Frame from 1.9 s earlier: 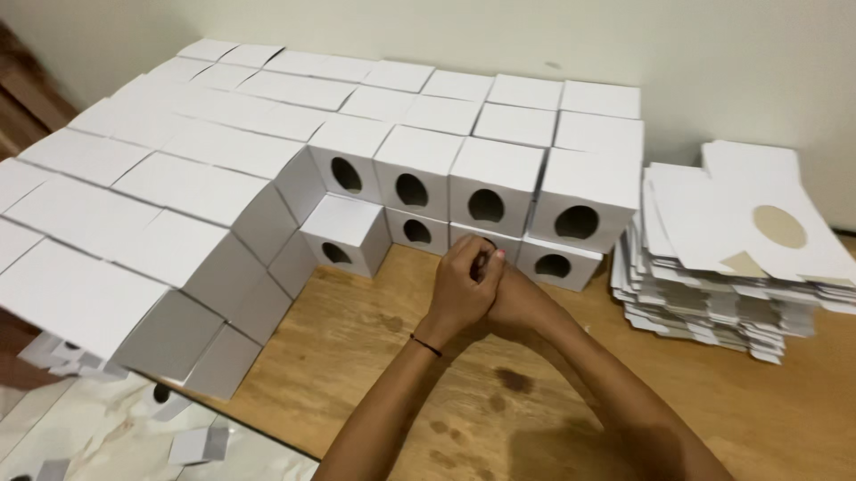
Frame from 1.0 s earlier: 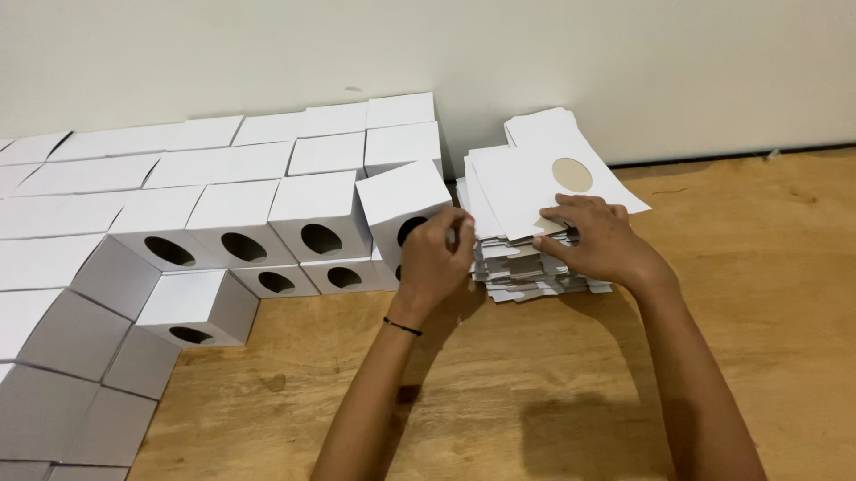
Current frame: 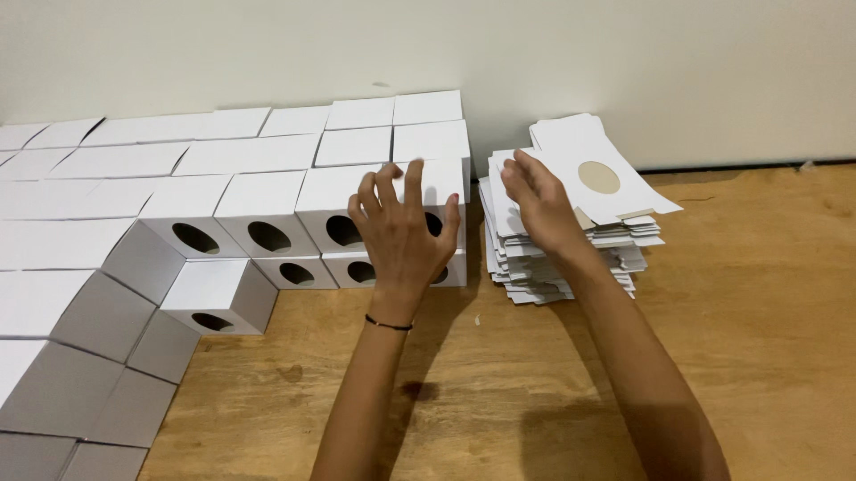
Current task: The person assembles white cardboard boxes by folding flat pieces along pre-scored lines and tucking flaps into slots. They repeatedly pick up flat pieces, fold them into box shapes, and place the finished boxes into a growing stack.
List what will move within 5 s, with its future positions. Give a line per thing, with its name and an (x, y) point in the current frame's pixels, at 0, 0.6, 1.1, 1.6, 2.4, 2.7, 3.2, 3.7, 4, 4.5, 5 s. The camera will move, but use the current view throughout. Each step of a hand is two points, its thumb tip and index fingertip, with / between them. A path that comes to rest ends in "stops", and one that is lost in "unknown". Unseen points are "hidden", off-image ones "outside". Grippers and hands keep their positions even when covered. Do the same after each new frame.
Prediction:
white cardboard box blank with round hole: (578, 178) (578, 178) (572, 180) (573, 186) (593, 169) (585, 170) (529, 307) (515, 367) (499, 384) (531, 348) (518, 359)
left hand: (449, 195)/(420, 164) (448, 205)/(408, 170) (524, 241)/(512, 207) (544, 254)/(526, 219) (553, 210)/(554, 208) (557, 240)/(541, 218) (548, 355)/(482, 218) (507, 416)/(478, 314) (518, 454)/(478, 323) (496, 378)/(459, 305) (518, 457)/(471, 328)
right hand: (504, 172)/(517, 155) (501, 130)/(493, 141) (554, 213)/(574, 190) (544, 241)/(583, 193) (570, 189)/(620, 147) (554, 220)/(606, 140) (524, 317)/(501, 267) (539, 440)/(512, 349) outside/(492, 379) (559, 392)/(539, 396) (539, 436)/(523, 404)

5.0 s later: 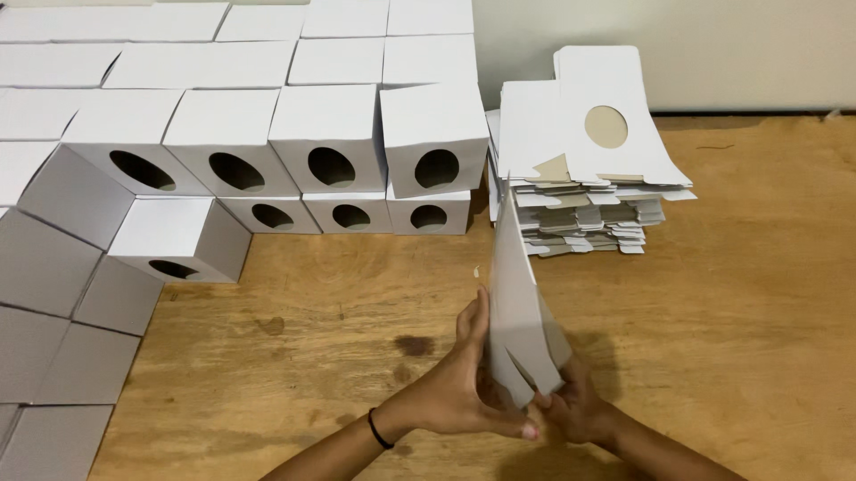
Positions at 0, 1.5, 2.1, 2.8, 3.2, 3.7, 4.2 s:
white cardboard box blank with round hole: (522, 314) (528, 293) (530, 298) (559, 280) (543, 267) (531, 280) (496, 373)
left hand: (530, 425)/(473, 281) (501, 369)/(504, 326) (517, 365)/(520, 334) (520, 376)/(529, 339) (531, 383)/(539, 351) (521, 381)/(495, 292) (490, 322)/(468, 252)
right hand: (535, 388)/(518, 355) (497, 374)/(522, 332) (522, 353)/(521, 349) (523, 363)/(540, 333) (525, 349)/(528, 342) (532, 352)/(526, 335) (521, 374)/(518, 330)

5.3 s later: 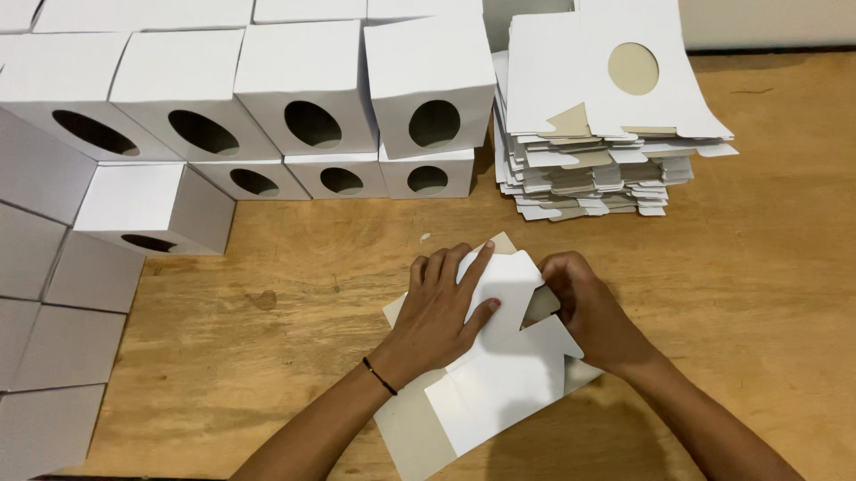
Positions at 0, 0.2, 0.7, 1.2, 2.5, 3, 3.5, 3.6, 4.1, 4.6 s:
white cardboard box blank with round hole: (492, 354) (485, 360) (485, 350) (535, 298) stops
left hand: (494, 299)/(493, 247) (487, 292)/(485, 252) (468, 272)/(465, 242) (479, 331)/(488, 318) (446, 302)/(459, 296) (442, 303)/(455, 299) (451, 323)/(456, 320) (448, 323)/(454, 331) (453, 334)/(463, 347) (434, 339)/(474, 348)
right hand: (532, 320)/(528, 280) (535, 349)/(524, 333) (532, 342)/(521, 321) (578, 302)/(599, 252) (471, 340)/(466, 308) (463, 343)/(468, 310) (468, 338)/(470, 314) (477, 330)/(472, 312) (511, 294)/(493, 296) (526, 268)/(523, 266)

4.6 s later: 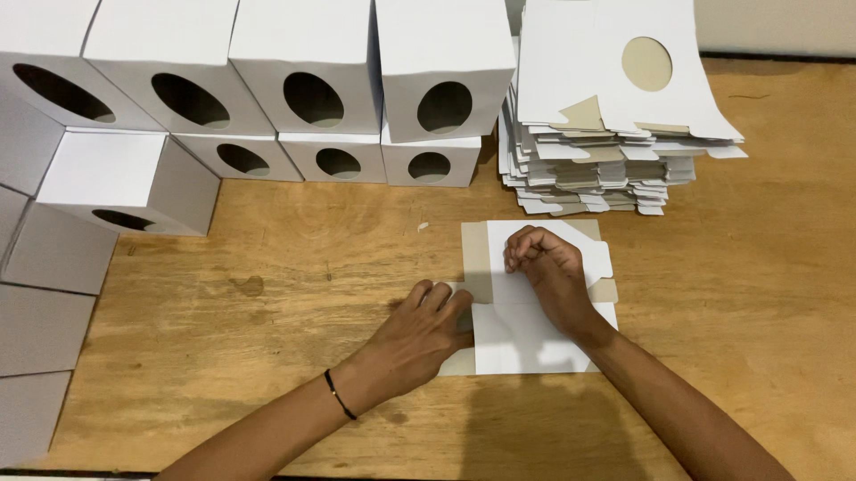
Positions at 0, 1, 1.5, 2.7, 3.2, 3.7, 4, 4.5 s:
white cardboard box blank with round hole: (532, 299) (535, 299) (532, 300) (538, 319) (549, 328) (529, 345) (516, 361) (488, 363)
left hand: (426, 332)/(467, 342) (474, 368)/(486, 312) (464, 355)/(468, 338) (499, 395)/(504, 298) (480, 378)/(495, 293) (494, 365)/(468, 277) (472, 364)/(465, 343) (410, 405)/(465, 299)
right hand: (524, 263)/(522, 260) (544, 261)/(533, 260) (551, 247)/(542, 241) (513, 355)/(533, 241) (585, 247)/(572, 243) (586, 293)/(550, 283) (612, 365)/(486, 319) (521, 323)/(502, 305)

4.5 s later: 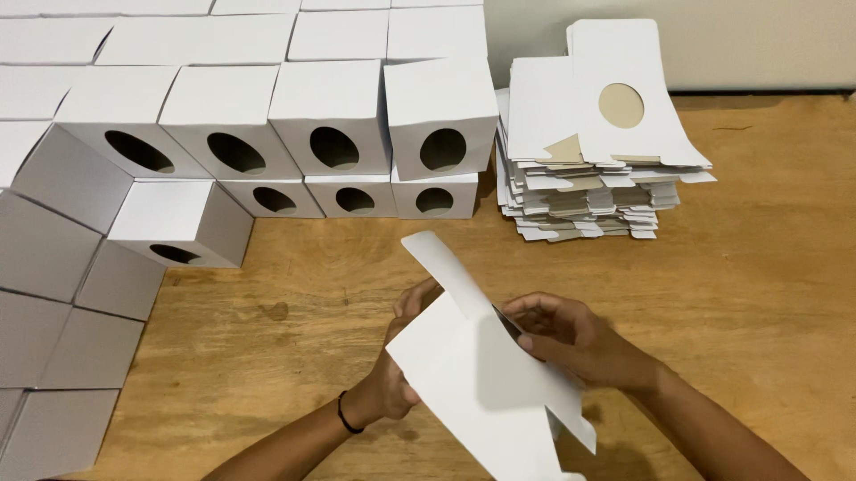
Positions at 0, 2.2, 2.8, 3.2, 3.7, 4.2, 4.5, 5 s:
white cardboard box blank with round hole: (488, 371) (502, 314) (467, 327) (502, 322) (496, 295) (514, 285) (516, 306) (485, 303)
left hand: (413, 399)/(465, 312) (415, 288)/(427, 281) (438, 302)/(443, 274) (471, 383)/(445, 270) (485, 394)/(450, 311) (469, 353)/(433, 290) (484, 377)/(442, 303) (474, 354)/(437, 303)
right hand: (520, 337)/(503, 322) (578, 355)/(550, 255) (523, 435)/(492, 340) (518, 364)/(527, 297) (551, 323)/(545, 306) (549, 302)/(547, 272) (532, 329)/(545, 306) (516, 333)/(538, 274)

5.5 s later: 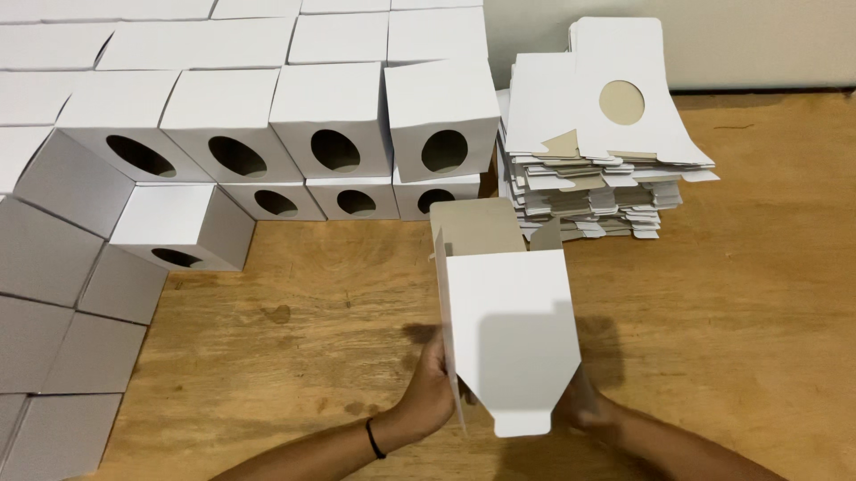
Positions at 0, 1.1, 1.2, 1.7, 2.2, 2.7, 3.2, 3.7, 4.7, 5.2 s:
white cardboard box blank with round hole: (508, 323) (486, 319) (497, 320) (519, 314) (520, 341) (526, 339) (530, 371) (534, 368) (534, 385) (521, 387)
left hand: (491, 366)/(462, 331) (459, 343)/(470, 339) (481, 360)/(479, 345) (491, 390)/(441, 340) (470, 362)/(439, 260) (487, 377)/(474, 303) (485, 435)/(487, 366) (491, 428)/(485, 344) (482, 433)/(492, 376) (460, 414)/(467, 380)
right hand: (525, 386)/(528, 376) (551, 393)/(547, 393) (549, 388)/(545, 389) (553, 346)/(572, 389) (623, 356)/(608, 251) (577, 363)/(570, 269) (588, 416)/(584, 329) (584, 407)/(588, 339) (595, 437)/(584, 365) (588, 422)/(529, 342)

